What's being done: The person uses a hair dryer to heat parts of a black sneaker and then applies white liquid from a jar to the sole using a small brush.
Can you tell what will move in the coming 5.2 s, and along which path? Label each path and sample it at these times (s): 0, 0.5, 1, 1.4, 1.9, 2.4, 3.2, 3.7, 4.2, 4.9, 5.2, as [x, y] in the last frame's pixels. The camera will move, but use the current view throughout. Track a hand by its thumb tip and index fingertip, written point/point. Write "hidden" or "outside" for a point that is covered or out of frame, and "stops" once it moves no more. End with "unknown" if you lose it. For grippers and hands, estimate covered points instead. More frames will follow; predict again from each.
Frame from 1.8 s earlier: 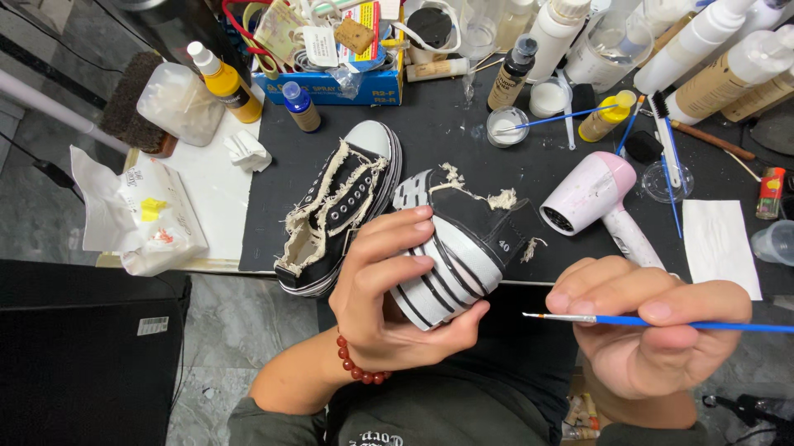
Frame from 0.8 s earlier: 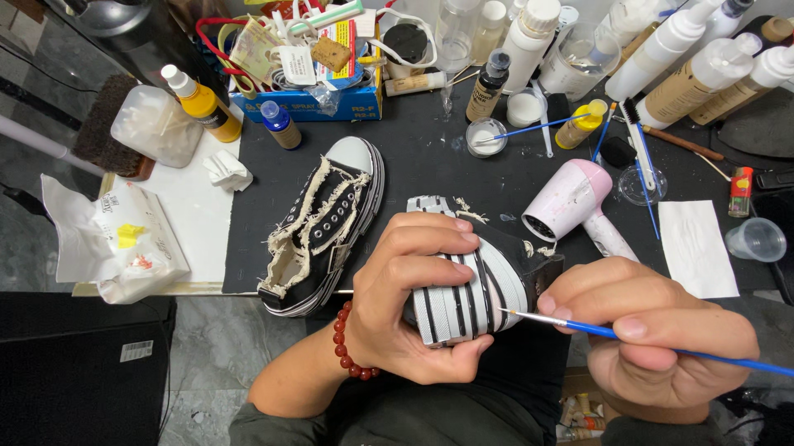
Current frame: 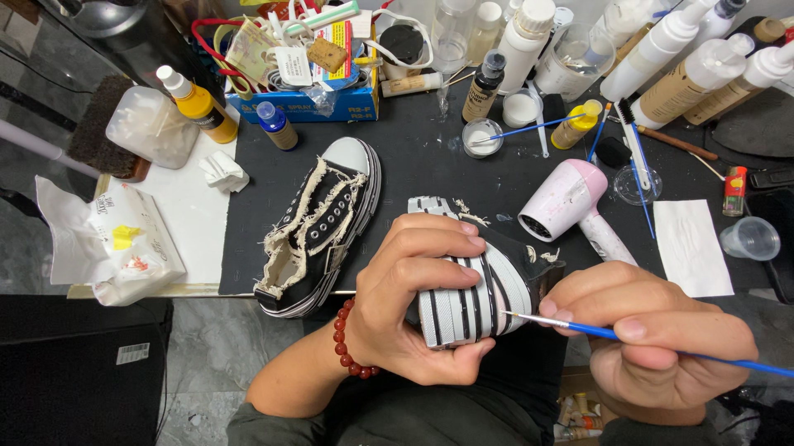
black sneaker with striped white sole: [474, 280] [476, 282] [477, 281] [478, 282] [479, 283] [420, 265] [438, 329] [437, 317] [451, 316] [457, 319] [459, 320]
small blue paintbrush: [648, 341] [651, 352] [657, 349] [658, 359] [660, 355] [713, 146] [518, 120] [517, 120] [609, 152] [590, 339] [587, 343]
left hand: [486, 334]/[466, 274] [486, 336]/[466, 274] [485, 336]/[466, 275] [488, 338]/[469, 277] [490, 339]/[471, 277] [427, 315]/[372, 220] [412, 320]/[435, 258] [415, 300]/[448, 257] [433, 312]/[451, 264] [459, 352]/[441, 284] [462, 353]/[445, 287]
right hand: [658, 363]/[650, 319] [657, 369]/[648, 328] [655, 362]/[653, 323] [646, 367]/[645, 328] [655, 367]/[652, 327] [696, 141]/[679, 151] [501, 129]/[505, 129] [501, 129]/[503, 129] [592, 150]/[585, 159] [573, 341]/[563, 326] [572, 345]/[562, 330]

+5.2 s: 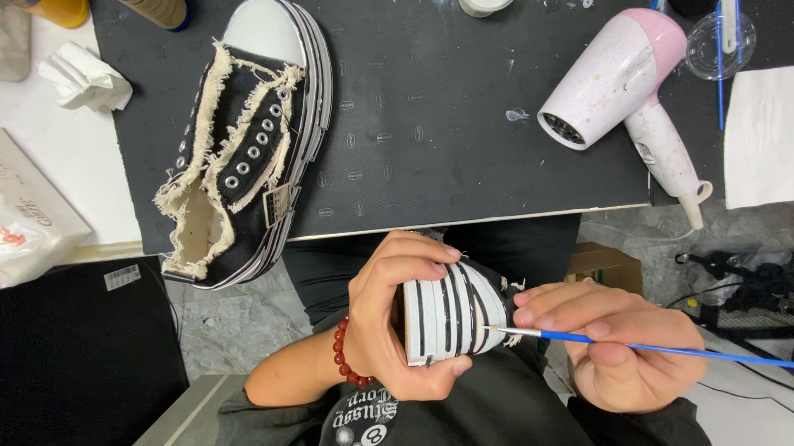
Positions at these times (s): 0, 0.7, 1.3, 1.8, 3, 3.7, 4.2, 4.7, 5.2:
black sneaker with striped white sole: [457, 312] [459, 312] [464, 323] [468, 329] [467, 326] stops
small blue paintbrush: [639, 347] [649, 335] [648, 339] [663, 351] [663, 350] [654, 339] [649, 336] [643, 333] [644, 341]
left hand: [460, 351]/[435, 270] [461, 353]/[437, 273] [461, 362]/[441, 280] [468, 367]/[445, 290] [472, 370]/[447, 300] [475, 371]/[450, 306] [481, 370]/[455, 310] stops
right hand: [616, 347]/[601, 321] [611, 331]/[594, 315] [613, 331]/[593, 322] [624, 344]/[606, 328] [635, 344]/[621, 326] [641, 336]/[621, 319] [646, 340]/[625, 313] [635, 336]/[617, 312] [638, 346]/[620, 319]

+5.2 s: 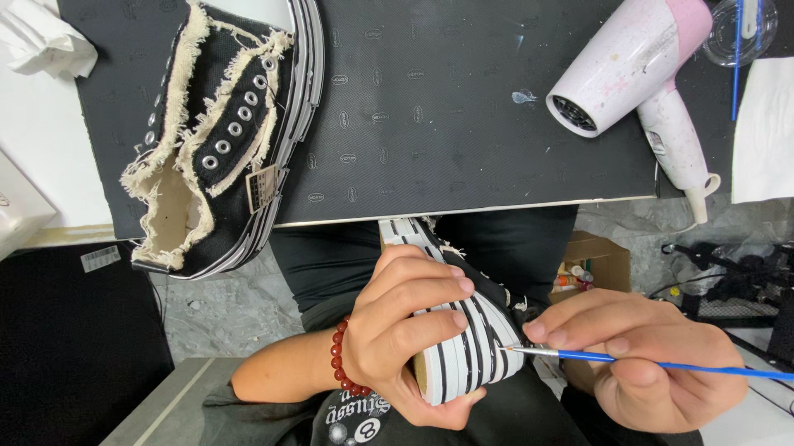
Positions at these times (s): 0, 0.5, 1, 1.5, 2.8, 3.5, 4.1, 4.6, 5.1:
black sneaker with striped white sole: [466, 332] [466, 334] [467, 331] [466, 329] [463, 320] stops
small blue paintbrush: [653, 363] [654, 369] [654, 377] [653, 378] [650, 384] [649, 384] [649, 384] [649, 394] [645, 403]
left hand: [478, 378]/[459, 320] [475, 377]/[455, 319] [472, 376]/[453, 315] [471, 373]/[450, 309] [471, 363]/[445, 296] [469, 362]/[443, 293] [467, 359]/[440, 289] stops
right hand: [647, 369]/[628, 337] [647, 374]/[618, 343] [643, 374]/[608, 351] [640, 376]/[605, 353] [643, 388]/[593, 365] [649, 389]/[602, 357] [648, 391]/[609, 351] [632, 398]/[608, 343] [640, 407]/[618, 361]

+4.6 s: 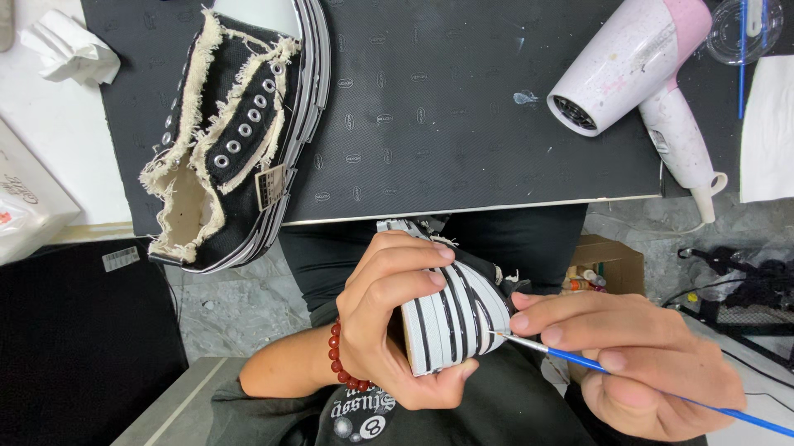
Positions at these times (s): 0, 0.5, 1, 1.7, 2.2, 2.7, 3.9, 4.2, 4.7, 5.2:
right hand: [623, 385]/[601, 333] [632, 394]/[612, 351] [623, 391]/[608, 356] [623, 396]/[607, 354] [609, 355]/[624, 328] [635, 368]/[617, 325] [633, 371]/[582, 343] [638, 370]/[586, 336] [635, 370]/[605, 328] [638, 375]/[585, 339]

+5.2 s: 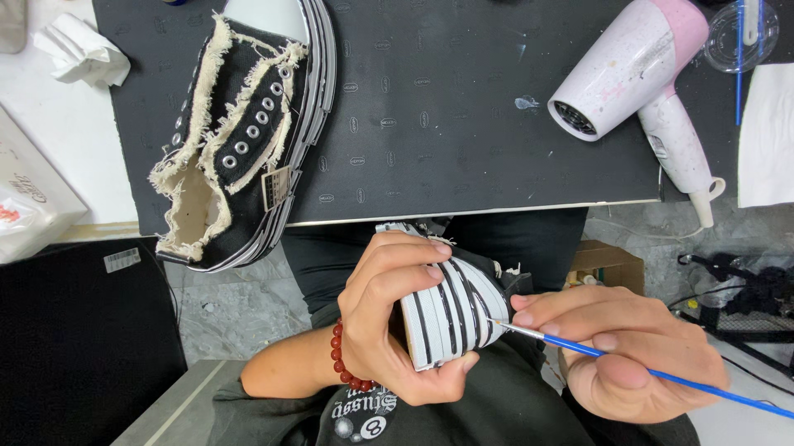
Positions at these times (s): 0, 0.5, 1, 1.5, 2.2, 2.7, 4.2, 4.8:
black sneaker with striped white sole: [454, 305] [454, 303] [454, 299] [453, 281] [454, 264] [456, 262] [446, 259] [447, 259]
small blue paintbrush: [641, 368] [643, 376] [647, 372] [663, 337] outside outside [629, 278] [625, 296]
left hand: [463, 344]/[432, 272] [465, 342]/[432, 271] [459, 338]/[431, 263] [459, 315]/[428, 233] [447, 285]/[423, 202] [446, 285]/[425, 203] [452, 292]/[424, 214] [452, 292]/[425, 213]
right hand: [634, 373]/[584, 341] [618, 370]/[564, 339] [621, 368]/[574, 341] [613, 324]/[590, 304] outside outside [603, 274]/[574, 266] [601, 288]/[583, 271]

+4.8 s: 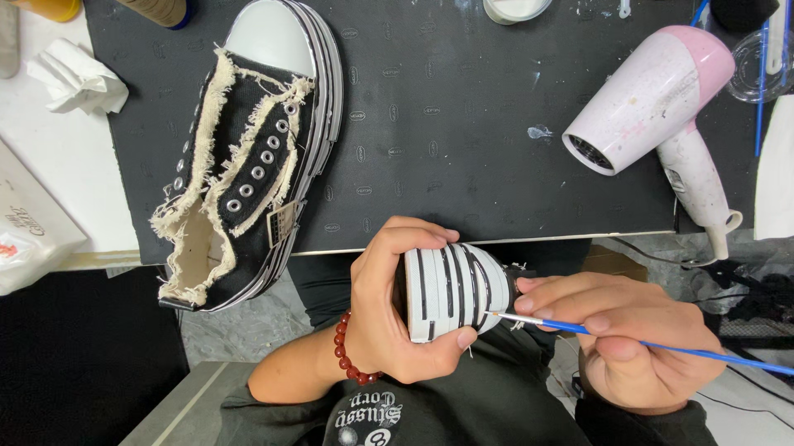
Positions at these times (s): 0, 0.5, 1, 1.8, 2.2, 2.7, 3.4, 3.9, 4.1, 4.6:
small blue paintbrush: [643, 343] [643, 338] [642, 354] [643, 378] [643, 378] [633, 377] [621, 379] [622, 378] [612, 381] [619, 380]
right hand: [617, 335]/[597, 311] [626, 330]/[609, 305] [628, 350]/[612, 319] [626, 378]/[605, 338] [621, 377]/[604, 337] [617, 382]/[600, 340] [608, 386]/[597, 344] [605, 382]/[595, 345] stops

